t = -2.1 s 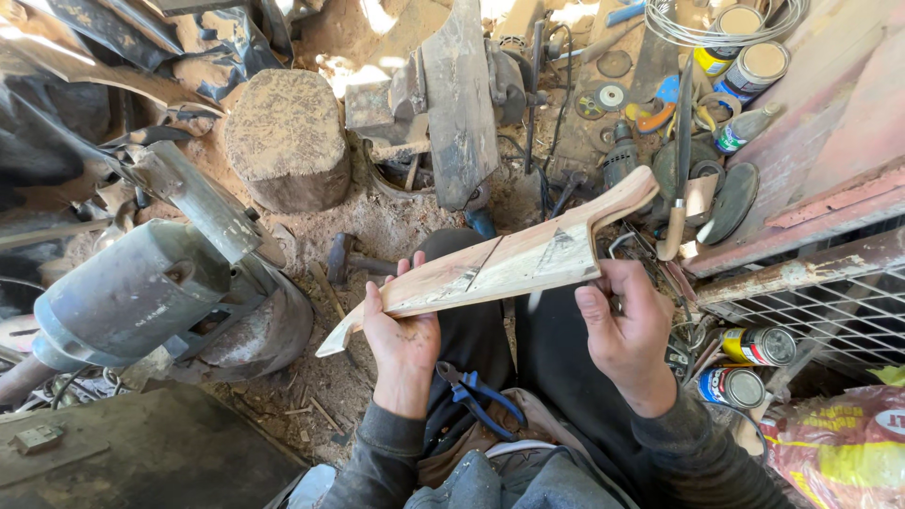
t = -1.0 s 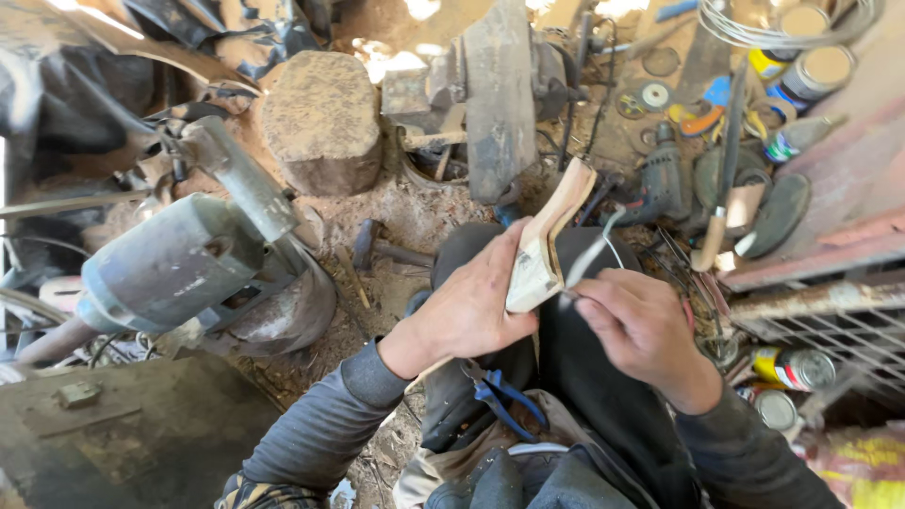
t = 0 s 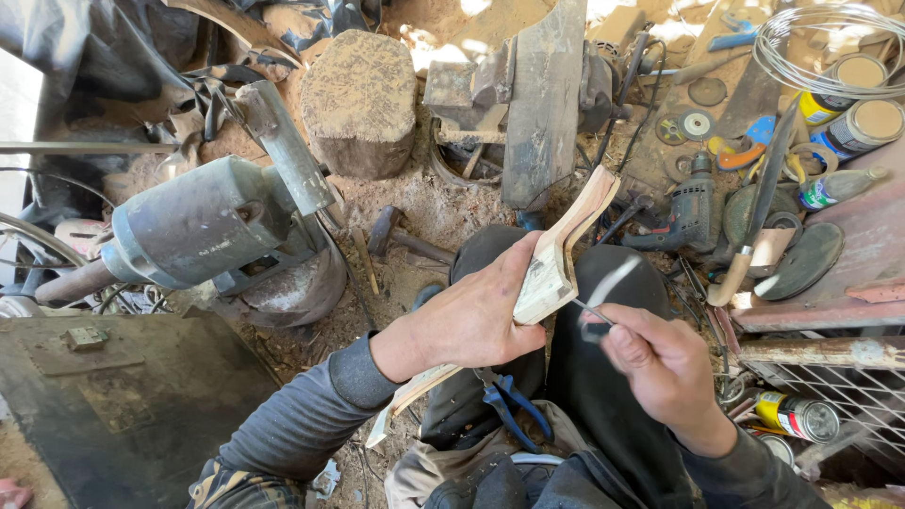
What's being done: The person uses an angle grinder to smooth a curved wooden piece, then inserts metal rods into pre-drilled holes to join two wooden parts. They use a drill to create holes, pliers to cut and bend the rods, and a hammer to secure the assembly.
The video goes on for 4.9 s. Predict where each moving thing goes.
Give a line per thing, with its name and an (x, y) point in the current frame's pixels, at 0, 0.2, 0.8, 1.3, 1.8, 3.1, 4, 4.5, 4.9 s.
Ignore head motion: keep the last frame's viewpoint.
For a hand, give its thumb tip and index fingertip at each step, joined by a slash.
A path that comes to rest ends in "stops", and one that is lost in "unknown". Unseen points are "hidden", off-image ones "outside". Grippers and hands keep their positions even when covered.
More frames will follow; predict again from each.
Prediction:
curved layered wooden piece: (540, 291) (543, 295) (540, 294) (543, 296) (545, 296) (434, 259) (541, 261) (552, 291) (548, 293)
bent metal rod: (597, 317) (628, 289) (587, 323) (621, 297) (608, 319) (526, 200) (557, 201) (578, 247) (578, 256)
blue-handled cutting pliers: (505, 397) (505, 397) (505, 397) (505, 397) (505, 397) (493, 393) (501, 383) (474, 363) (475, 360)
left hand: (536, 330)/(535, 229) (541, 331)/(542, 232) (537, 333)/(528, 235) (541, 334)/(535, 241) (543, 335)/(538, 238) (460, 239)/(477, 192) (517, 262)/(496, 205) (530, 295)/(503, 243) (536, 298)/(507, 245)
right hand: (612, 334)/(597, 312) (618, 326)/(612, 308) (615, 332)/(591, 314) (616, 327)/(606, 307) (621, 330)/(601, 314) (488, 431)/(500, 371) (508, 395)/(508, 423) (480, 363)/(480, 401) (485, 354)/(484, 395)

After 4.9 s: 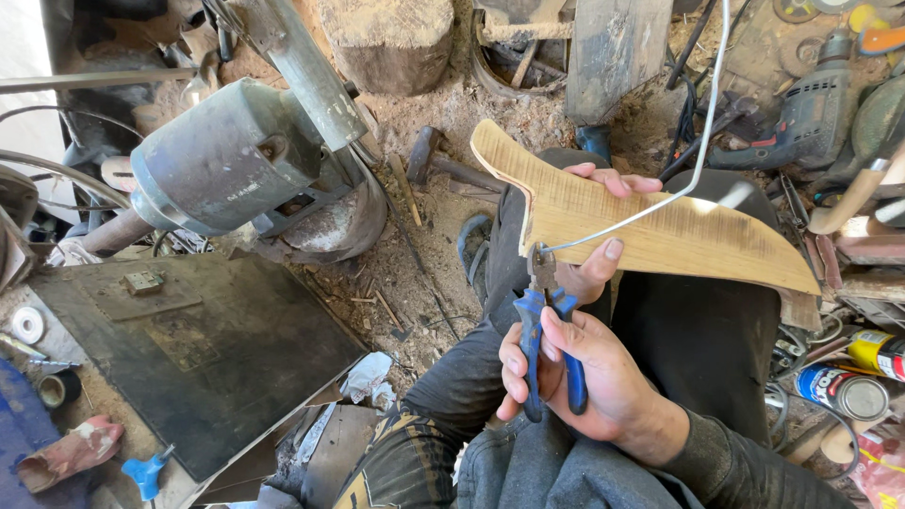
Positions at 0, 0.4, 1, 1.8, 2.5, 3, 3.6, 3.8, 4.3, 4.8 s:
curved layered wooden piece: (643, 233) (672, 249) (672, 249) (649, 246) (704, 209) (679, 161) (684, 230) (681, 224) (674, 236) (684, 238)
bent metal rod: (690, 184) (595, 190) (500, 159) (779, 493) (821, 322) (873, 243) outside outside outside (869, 186)
blue-handled cutting pliers: (546, 314) (546, 322) (531, 360) (616, 393) stops
left hand: (625, 240)/(588, 171) (492, 285)/(512, 267) (509, 225)/(531, 221) (793, 340)/(834, 203) (819, 200)/(854, 59) (871, 127)/outside (823, 175)/outside (816, 173)/(902, 125) (804, 181)/(868, 149) (822, 194)/(856, 153)
right hand: (558, 308)/(556, 354) (550, 314)/(552, 345) (517, 383)/(537, 396) (847, 431)/(790, 424) (868, 353)/(851, 387) outside/(903, 260) outside outside outside outside/(896, 219)

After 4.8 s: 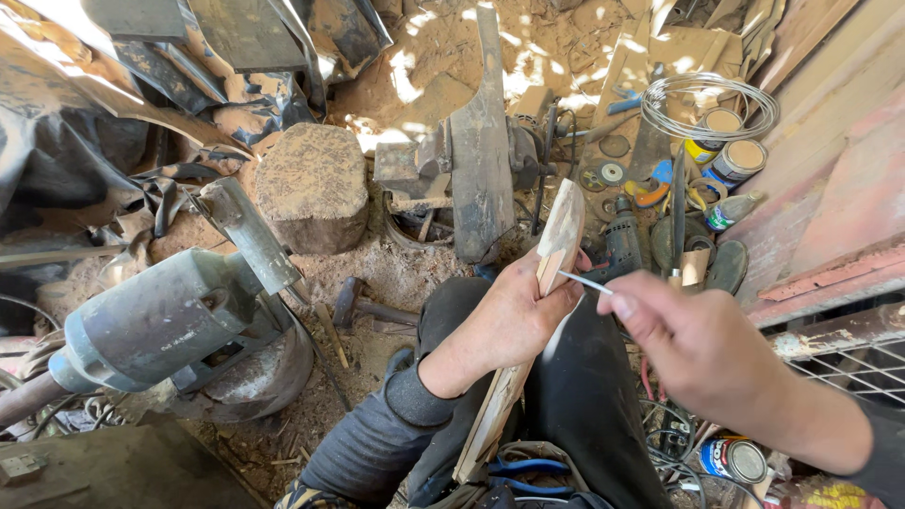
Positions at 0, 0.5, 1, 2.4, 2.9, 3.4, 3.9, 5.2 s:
curved layered wooden piece: (526, 332) (524, 331) (532, 338) (568, 347) (577, 353) (578, 356) (580, 354) (624, 362)
bent metal rod: (594, 286) (595, 284) (602, 289) (671, 293) (727, 257) (713, 276) (640, 326) hidden
left hand: (579, 293)/(587, 270) (569, 282)/(572, 261) (570, 288)/(568, 260) (583, 326)/(585, 283) (596, 335)/(597, 284) (595, 336)/(593, 294) (598, 336)/(589, 296) (648, 362)/(610, 287)
right hand: (633, 324)/(613, 302) (627, 319)/(609, 306) (621, 312)/(607, 312) (644, 331)/(623, 311) (659, 338)/(632, 315) (664, 343)/(642, 317) (663, 349)/(656, 321) (724, 328)/(691, 317)

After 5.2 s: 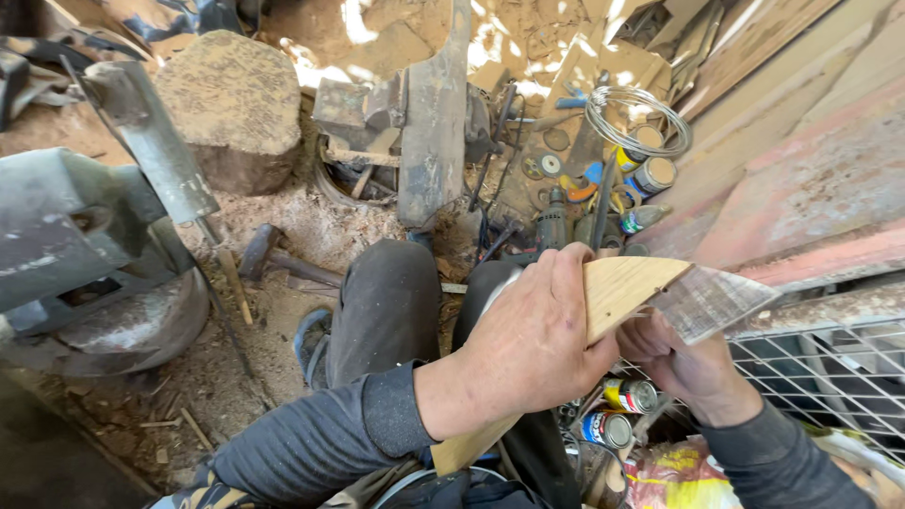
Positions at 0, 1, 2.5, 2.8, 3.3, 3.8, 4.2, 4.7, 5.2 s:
curved layered wooden piece: (583, 332) (542, 343) (522, 329) (518, 329) (534, 334) (534, 334) (543, 344) (546, 348) (550, 351)
bent metal rod: hidden (602, 327) (700, 267) (585, 305) (589, 313) (594, 321) (598, 327) (602, 333) (680, 268)
left hand: (607, 333)/(584, 259) (593, 333)/(590, 269) (552, 315)/(564, 264) (547, 314)/(554, 264) (559, 329)/(547, 280) (561, 329)/(554, 276) (563, 342)/(557, 288) (567, 348)/(558, 293) (573, 356)/(564, 300)
right hand: (658, 313)/(627, 301) (621, 324)/(636, 329) (601, 318)/(648, 335) (593, 310)/(612, 349) (596, 342)/(619, 358) (604, 337)/(599, 334) (607, 327)/(606, 306) (610, 334)/(608, 316) (617, 342)/(625, 322)

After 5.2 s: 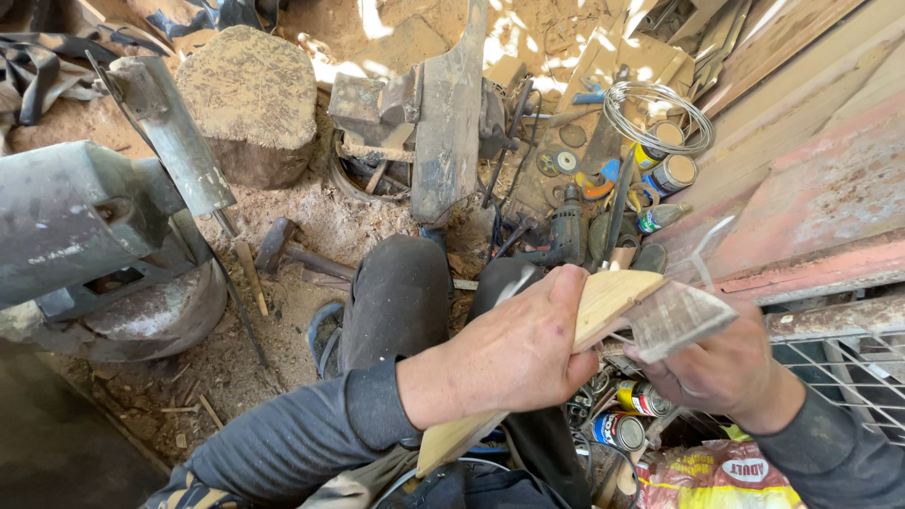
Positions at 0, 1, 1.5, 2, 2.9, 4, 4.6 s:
curved layered wooden piece: (561, 351) (557, 327) (537, 327) (534, 328) (537, 324) (549, 332) (559, 341)
bent metal rod: (699, 269) (732, 268) (754, 267) (743, 269) (585, 291) (607, 310) (632, 318)
left hand: (585, 356)/(576, 299) (587, 311)/(589, 260) (572, 297)/(567, 264) (568, 300)/(565, 270) (562, 300)/(555, 268) (589, 323)/(577, 260) (592, 312)/(597, 274)
right hand: (631, 343)/(639, 323) (643, 327)/(627, 313) (618, 326)/(605, 297) (620, 322)/(603, 295) (604, 317)/(594, 315) (615, 322)/(609, 305) (643, 330)/(638, 300)

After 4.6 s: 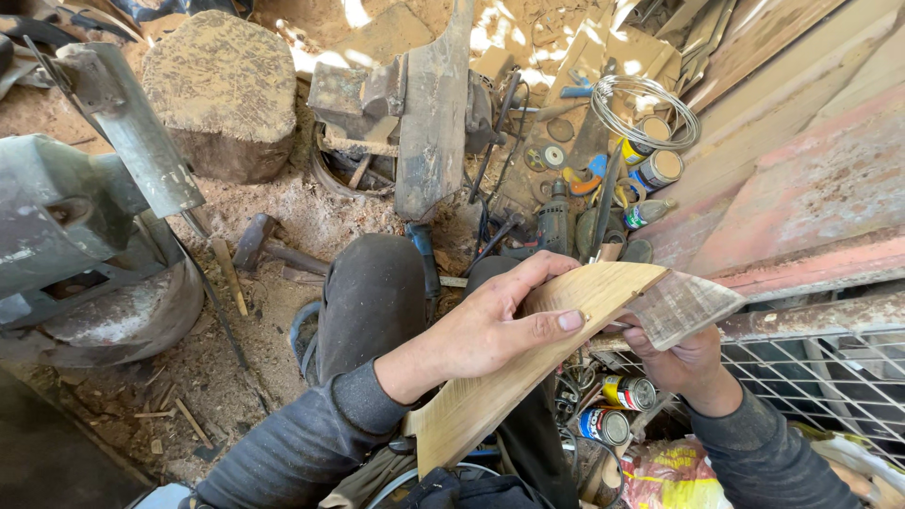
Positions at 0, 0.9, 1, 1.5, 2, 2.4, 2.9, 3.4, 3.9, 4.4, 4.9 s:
curved layered wooden piece: (544, 351) (534, 357) (530, 357) (415, 271) (482, 307) (520, 311) stops
bent metal rod: (619, 324) (604, 331) (603, 328) (504, 191) (457, 254) (461, 257) (461, 257) (461, 257) (449, 260) (445, 252) (449, 250)
blue-handled cutting pliers: (464, 446) (464, 446) (464, 446) (464, 446) (464, 446) (461, 432) (483, 379) (493, 371) (452, 347) (467, 324) (445, 314)
left hand: (579, 320)/(584, 278) (559, 322)/(581, 279) (558, 320)/(580, 272) (433, 232)/(440, 190) (434, 305)/(436, 281) (440, 411)/(444, 397) (395, 329)/(405, 305) (416, 312)/(432, 289) (426, 317)/(433, 320) (424, 300)/(433, 310) (428, 302)/(438, 310)
right hand: (629, 333)/(625, 302) (619, 347)/(610, 324) (618, 346)/(608, 323) (601, 325)/(637, 282) (450, 484)/(453, 427) (448, 488)/(443, 450) (458, 442)/(468, 426) (449, 418)/(439, 416) (422, 394)/(412, 419) (453, 405)/(459, 380) (465, 385)/(475, 380)

